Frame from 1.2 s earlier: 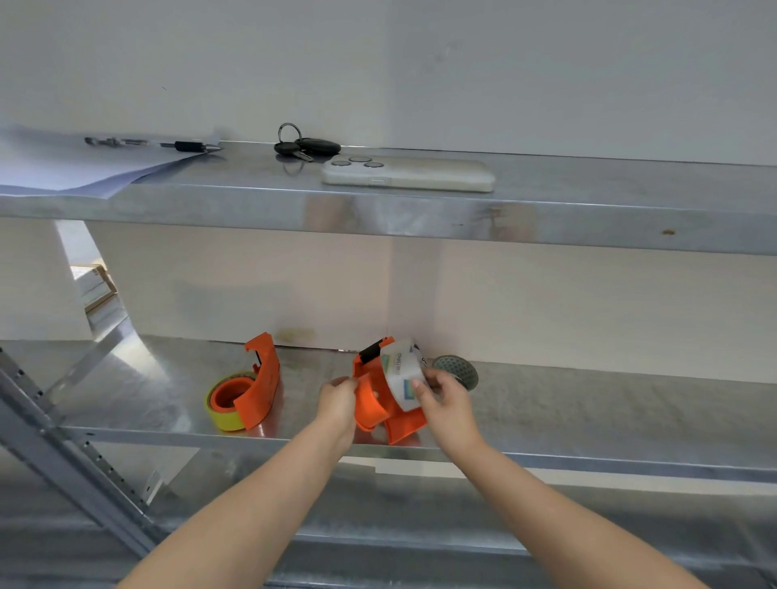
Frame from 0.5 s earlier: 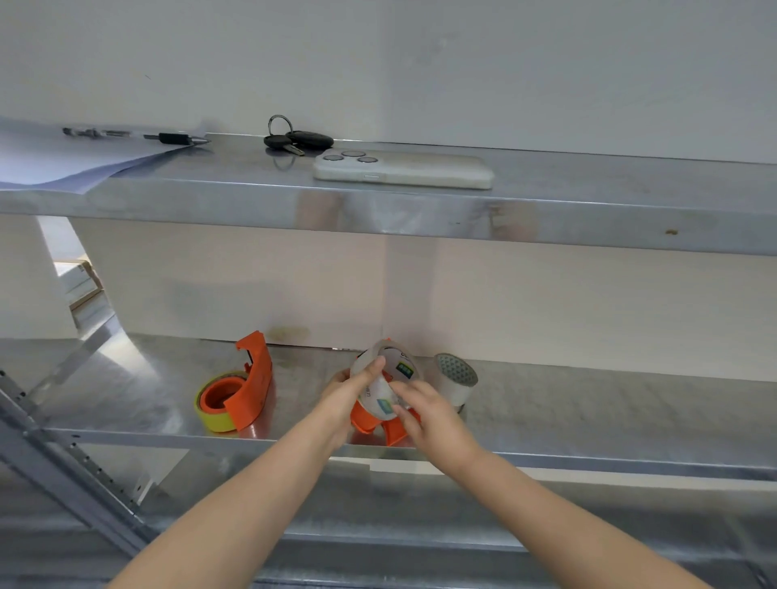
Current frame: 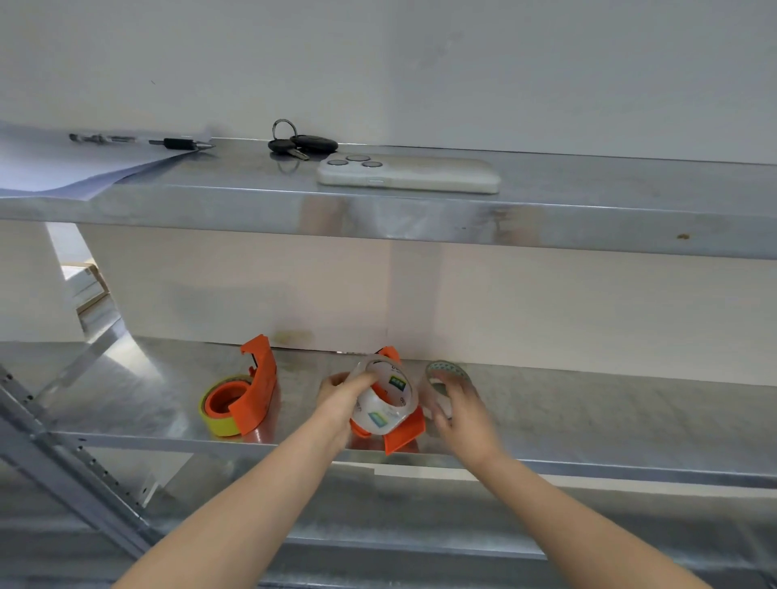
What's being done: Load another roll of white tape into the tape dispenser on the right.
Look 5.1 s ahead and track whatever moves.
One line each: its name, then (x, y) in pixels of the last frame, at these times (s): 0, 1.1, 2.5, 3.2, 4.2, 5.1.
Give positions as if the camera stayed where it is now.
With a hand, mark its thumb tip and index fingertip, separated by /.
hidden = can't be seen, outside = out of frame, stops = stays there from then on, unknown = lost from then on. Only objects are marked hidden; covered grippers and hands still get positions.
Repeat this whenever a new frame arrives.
orange tape dispenser: (395, 407) (388, 380) (388, 394) (387, 396) (402, 362) (399, 342)
white tape roll: (382, 396) (367, 401) (365, 408) (365, 419) (367, 393) (370, 366)
empty cardboard tape roll: (444, 385) (520, 404) stops
left hand: (380, 372)/(358, 375) (381, 387)/(346, 365) (386, 431)/(367, 393) (384, 451)/(362, 400) (389, 420)/(364, 365) (361, 357)/(357, 353)
right hand: (429, 398)/(433, 371) (448, 388)/(443, 400) (375, 381)/(384, 386) (435, 292)/(424, 307) (422, 361)/(417, 349) (448, 351)/(424, 361)

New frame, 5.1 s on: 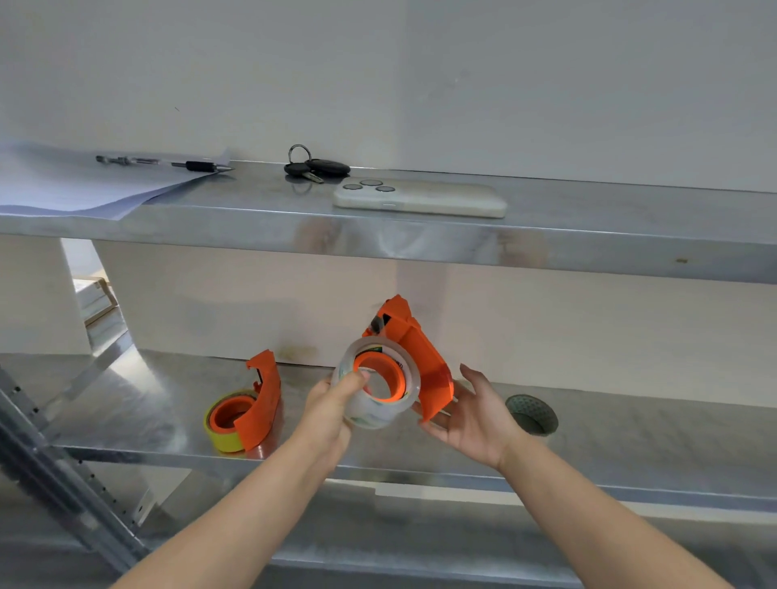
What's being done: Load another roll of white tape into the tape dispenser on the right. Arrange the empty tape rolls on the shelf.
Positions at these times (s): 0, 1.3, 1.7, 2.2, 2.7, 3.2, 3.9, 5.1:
orange tape dispenser: (404, 358) (391, 404) (387, 408) (386, 407) (386, 405) (386, 405) hidden hidden
white tape roll: (376, 383) (375, 424) (371, 426) (369, 425) (371, 420) (371, 420) hidden hidden
empty cardboard tape roll: (531, 420) (531, 420) (531, 420) (531, 420) (534, 419) (558, 410) outside outside
left hand: (368, 373)/(364, 369) (357, 406)/(348, 412) (354, 408)/(349, 414) (358, 408)/(344, 413) (474, 409)/(448, 367) (540, 430)/(537, 408) outside outside
right hand: (452, 368)/(429, 378) (404, 409)/(398, 420) (399, 416)/(395, 430) (398, 415)/(402, 422) (514, 435)/(535, 410) (532, 434)/(552, 409) outside outside

